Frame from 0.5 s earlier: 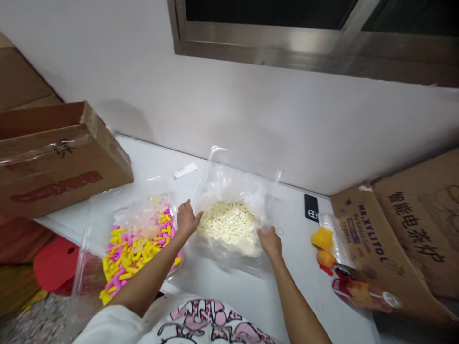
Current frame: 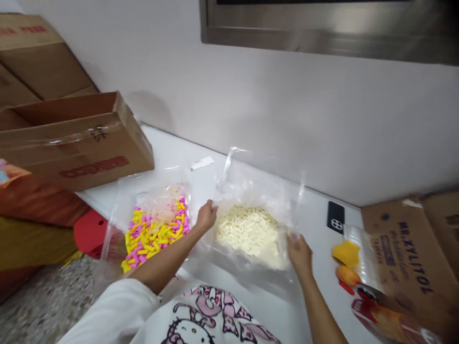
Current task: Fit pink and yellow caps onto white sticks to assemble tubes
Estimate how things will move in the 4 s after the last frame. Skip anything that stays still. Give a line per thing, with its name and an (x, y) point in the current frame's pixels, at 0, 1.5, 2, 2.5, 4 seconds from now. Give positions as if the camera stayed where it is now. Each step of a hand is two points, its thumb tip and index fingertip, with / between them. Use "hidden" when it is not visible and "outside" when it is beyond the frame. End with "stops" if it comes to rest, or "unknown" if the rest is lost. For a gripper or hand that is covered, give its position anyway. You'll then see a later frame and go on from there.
clear plastic bin of white sticks: (255, 218) (281, 280) (281, 280) (281, 280) (176, 193)
translucent plastic bag of white sticks: (251, 225) (270, 269) (268, 288) (273, 281) (187, 223)
left hand: (216, 208)/(215, 208) (265, 243)/(254, 225) (246, 311)/(254, 303) (250, 299)/(248, 297) (129, 211)/(127, 214)
right hand: (287, 235)/(289, 240) (281, 244)/(279, 243) (288, 318)/(277, 301) (261, 299)/(256, 295) (233, 208)/(237, 207)

